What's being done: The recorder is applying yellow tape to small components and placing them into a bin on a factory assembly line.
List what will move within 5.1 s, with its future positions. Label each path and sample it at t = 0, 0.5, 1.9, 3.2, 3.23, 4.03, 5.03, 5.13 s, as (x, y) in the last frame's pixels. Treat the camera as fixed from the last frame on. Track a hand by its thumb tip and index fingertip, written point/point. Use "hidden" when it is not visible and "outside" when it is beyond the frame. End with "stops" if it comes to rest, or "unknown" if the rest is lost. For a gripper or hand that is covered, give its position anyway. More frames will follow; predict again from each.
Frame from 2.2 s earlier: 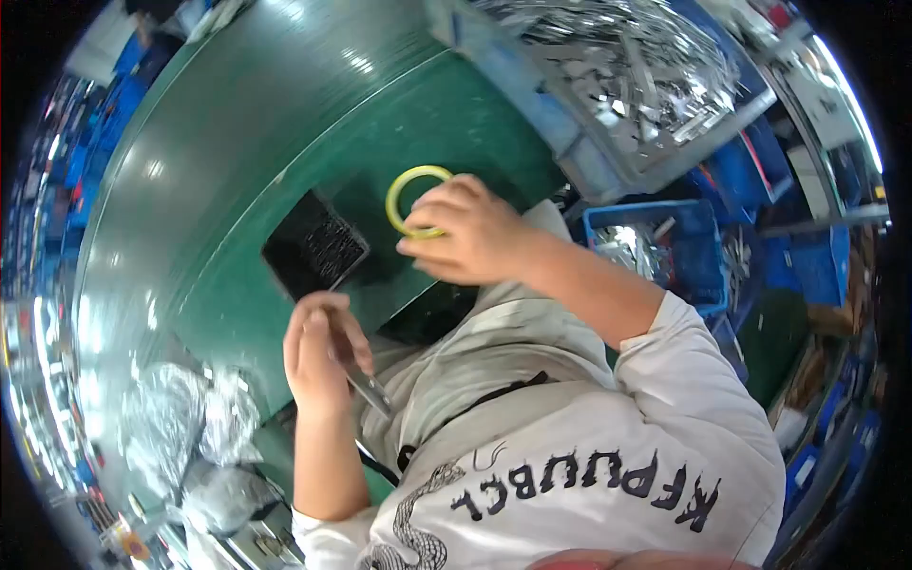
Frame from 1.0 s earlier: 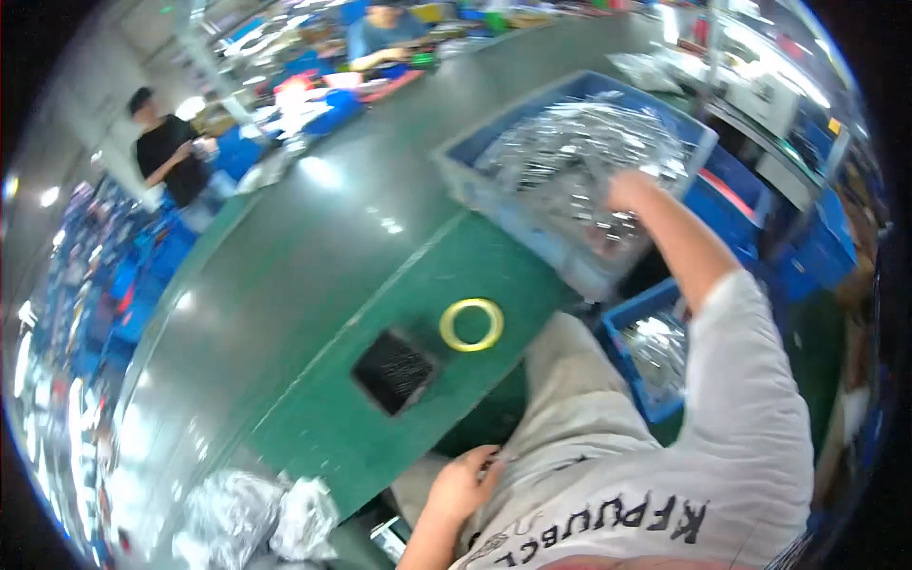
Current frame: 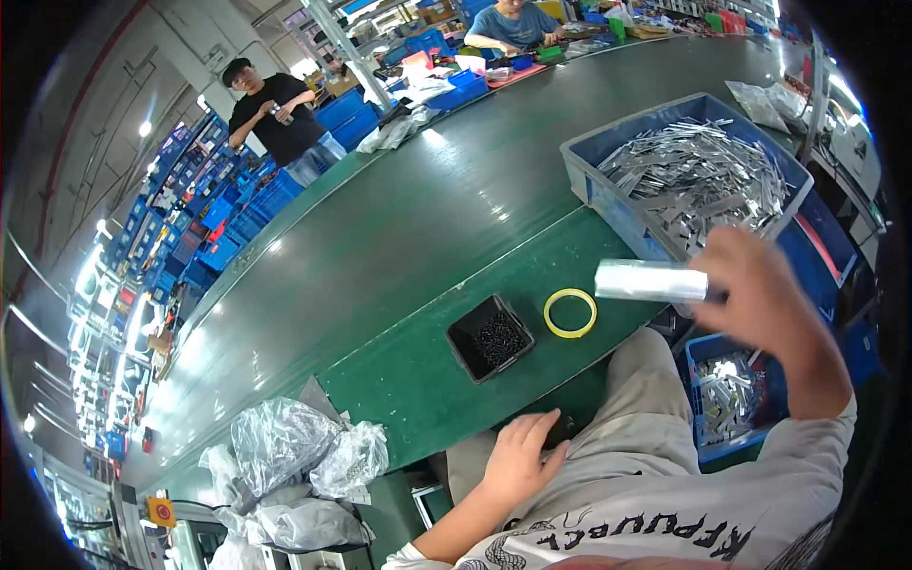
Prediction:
yellow tape roll: (570, 313) (570, 313) (559, 413) (538, 424) (537, 424) (537, 432) stops
flat metal strip: (658, 282) (577, 432) (536, 449) (519, 449) stops
left hand: (568, 447)/(560, 421) (571, 445)/(564, 425) (538, 437)/(546, 437) (538, 433)/(539, 433) (539, 434)/(540, 433) (526, 418)/(529, 435) stops
right hand: (706, 304)/(703, 274) (598, 433)/(573, 407) (578, 439)/(579, 427) (557, 438)/(543, 447) (556, 437)/(543, 447) (555, 456)/(543, 469) (548, 457)/(529, 463) (542, 456)/(521, 459)

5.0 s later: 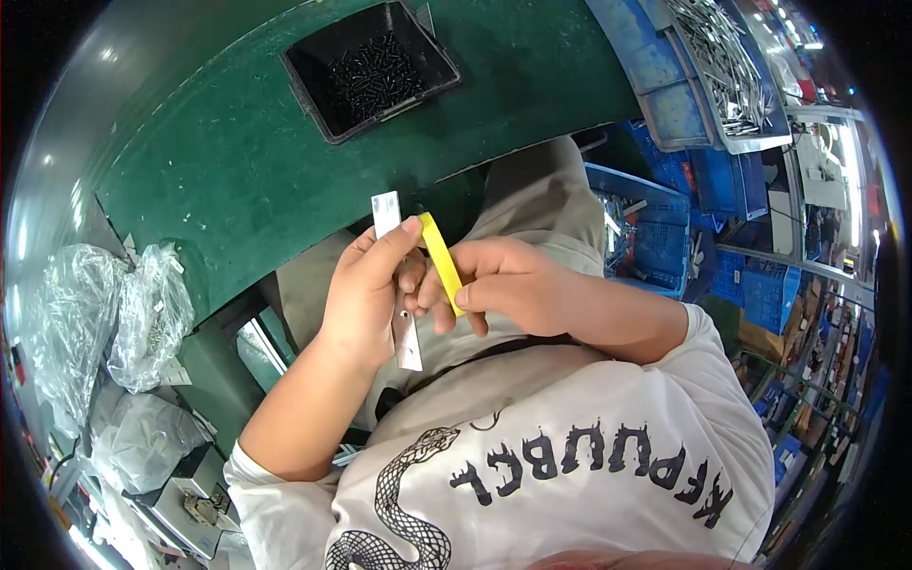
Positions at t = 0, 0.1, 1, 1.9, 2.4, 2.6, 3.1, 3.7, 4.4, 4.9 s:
yellow tape roll: (442, 264) (446, 268) (443, 294) (458, 287) (457, 265) (452, 255) (444, 250) (443, 246) (441, 244) (430, 244)
flat metal strip: (398, 282) (400, 283) (402, 265) (412, 271) (418, 290) (413, 285) (396, 272) (401, 272) (395, 259) (385, 253)
left hand: (409, 220)/(414, 255) (419, 224)/(421, 256) (428, 249)/(438, 225) (446, 250)/(450, 250) (454, 255)/(456, 261) (443, 249)/(439, 264) (420, 230)/(420, 238) (425, 229)/(430, 247) (418, 228)/(421, 227) (408, 225)/(407, 217)
right hand: (458, 297)/(423, 304) (455, 300)/(412, 299) (450, 365)/(404, 338) (489, 262)/(410, 281) (485, 278)/(411, 257) (469, 283)/(411, 260) (464, 294)/(436, 287) (474, 306)/(418, 279) (478, 286)/(423, 291) (476, 288)/(411, 275)

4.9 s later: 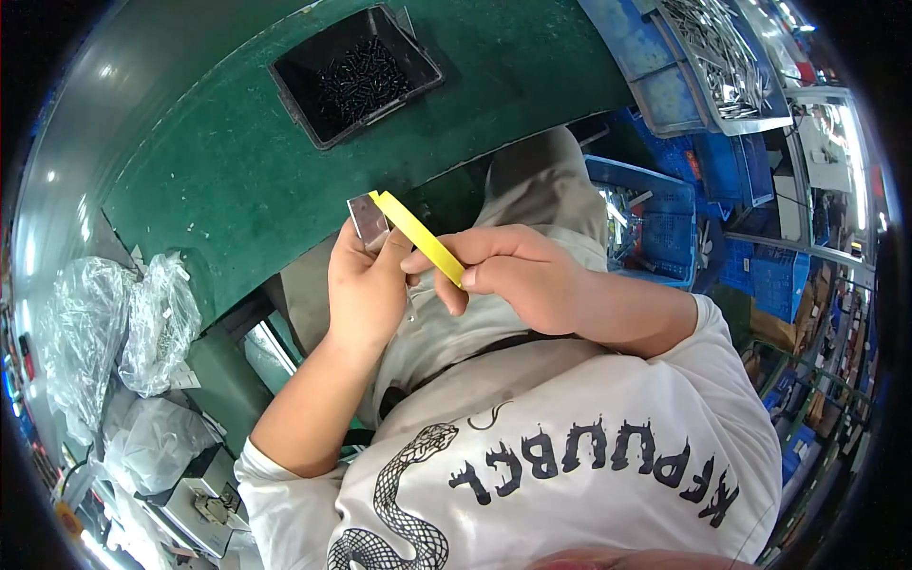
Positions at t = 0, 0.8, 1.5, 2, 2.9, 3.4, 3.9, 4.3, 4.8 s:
yellow tape roll: (422, 241) (458, 191) (450, 208) (476, 220) (490, 238) (492, 238) (478, 234) (465, 221) (466, 206)
flat metal strip: (382, 252) (378, 271) (435, 292) (407, 256) (421, 261) (423, 263) (422, 266) (405, 245) (387, 243)
left hand: (403, 224)/(402, 217) (410, 251)/(395, 233) (433, 278)/(432, 250) (437, 267)/(436, 267) (431, 252)/(433, 256) (435, 256)/(432, 266) (444, 274)/(423, 251) (425, 255)/(393, 222) (399, 238)/(390, 210)
right hand: (469, 282)/(405, 273) (478, 256)/(443, 208) (467, 272)/(438, 230) (473, 260)/(448, 226) (464, 248)/(458, 236) (464, 247)/(460, 238) (451, 251)/(457, 239) (466, 256)/(449, 211) (484, 248)/(449, 224)

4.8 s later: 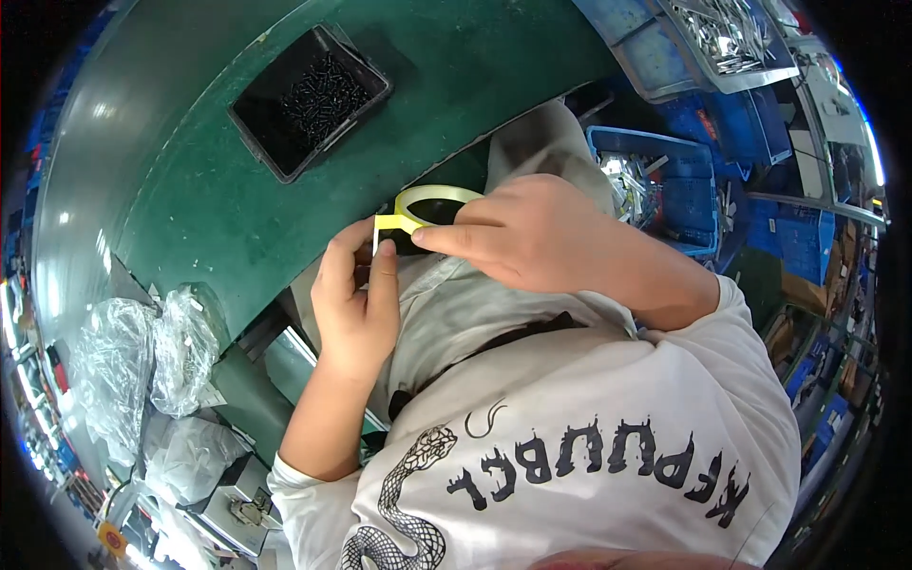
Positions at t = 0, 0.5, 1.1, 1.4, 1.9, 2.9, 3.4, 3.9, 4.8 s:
yellow tape roll: (440, 212) (466, 201) (491, 201) (486, 191) (484, 185) (451, 82) (398, 23) (385, 19) (401, 29)
flat metal strip: (375, 256) (397, 271) (393, 250) (392, 241) (388, 251) (368, 209) (354, 145) (313, 138) (321, 132)
left hand: (386, 249)/(373, 224) (384, 254)/(365, 216) (414, 251)/(368, 212) (389, 231)/(381, 211) (371, 229)/(389, 226) (354, 96)/(346, 107) (328, 49)/(334, 62) (321, 50)/(321, 73) (319, 53)/(336, 70)
right hand: (468, 251)/(421, 236) (487, 241)/(443, 222) (493, 242)/(458, 218) (484, 242)/(447, 218) (491, 230)/(455, 203) (442, 102)/(430, 94) (388, 45)/(384, 31) (372, 45)/(365, 46) (366, 42)/(354, 46)

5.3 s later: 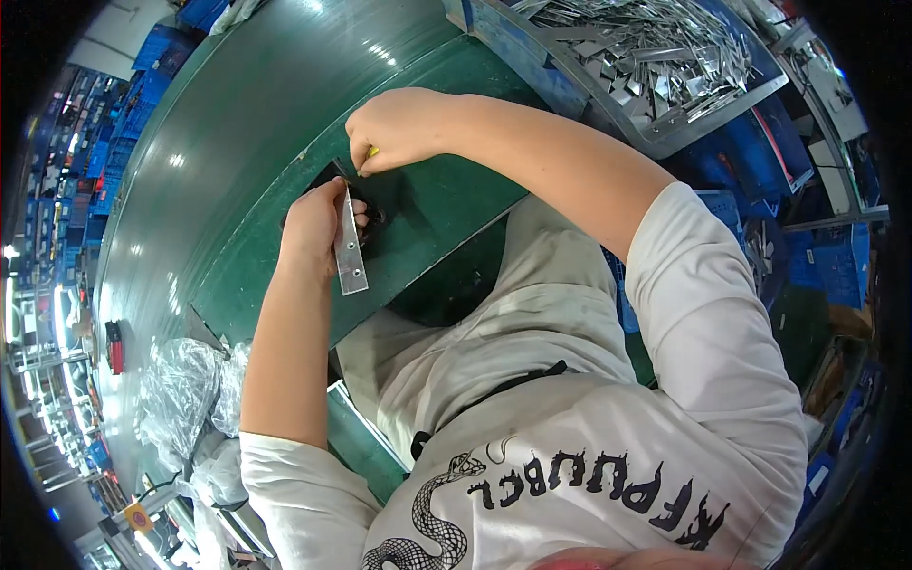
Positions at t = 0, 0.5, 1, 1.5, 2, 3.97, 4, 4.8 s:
yellow tape roll: (378, 151) (411, 183) (437, 163) (437, 163) (437, 163) (431, 169) (433, 171) (417, 322)
flat metal strip: (348, 239) (338, 262) (403, 327) (500, 314) hidden hidden hidden hidden
left hand: (337, 178)/(351, 190) (313, 194)/(325, 210) (347, 295)/(389, 288) (453, 349)/(435, 302) (448, 334)/(446, 314) (416, 327)/(425, 327) (415, 327)/(425, 328) (409, 331)/(426, 339)
right hand: (372, 167)/(367, 167) (415, 203)/(402, 184) (443, 350)/(430, 323) (546, 304)/(546, 298) (681, 212)/(686, 203) (447, 197)/(445, 180) (452, 199)/(450, 183) (447, 330)/(450, 318)

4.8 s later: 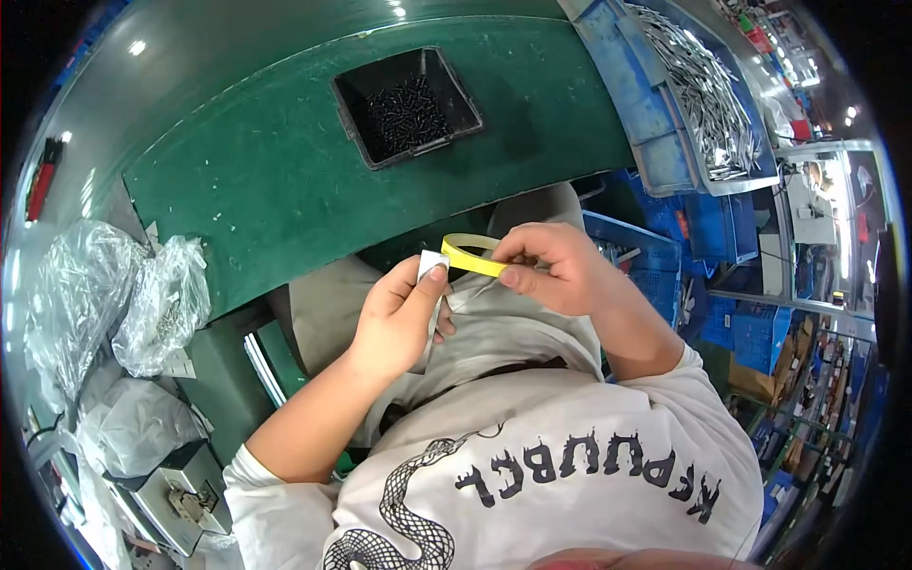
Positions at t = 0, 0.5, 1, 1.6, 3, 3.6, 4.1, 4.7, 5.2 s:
flat metal strip: (429, 309) (427, 309) (423, 306) (415, 333) (411, 288) (404, 271) (399, 280) (406, 288) (410, 291)
left hand: (437, 269)/(449, 283) (436, 270)/(449, 284) (439, 271)/(448, 291) (404, 264)/(419, 315) (442, 285)/(419, 253) (417, 274)/(407, 253) (401, 265)/(400, 251) (400, 268)/(403, 252) (410, 265)/(407, 255)
right hand: (500, 275)/(498, 264) (493, 279)/(490, 266) (491, 284)/(487, 270) (482, 292)/(479, 270) (478, 288)/(476, 264) (474, 290)/(470, 262) (479, 288)/(474, 263) (476, 286)/(465, 259) (477, 283)/(465, 258)

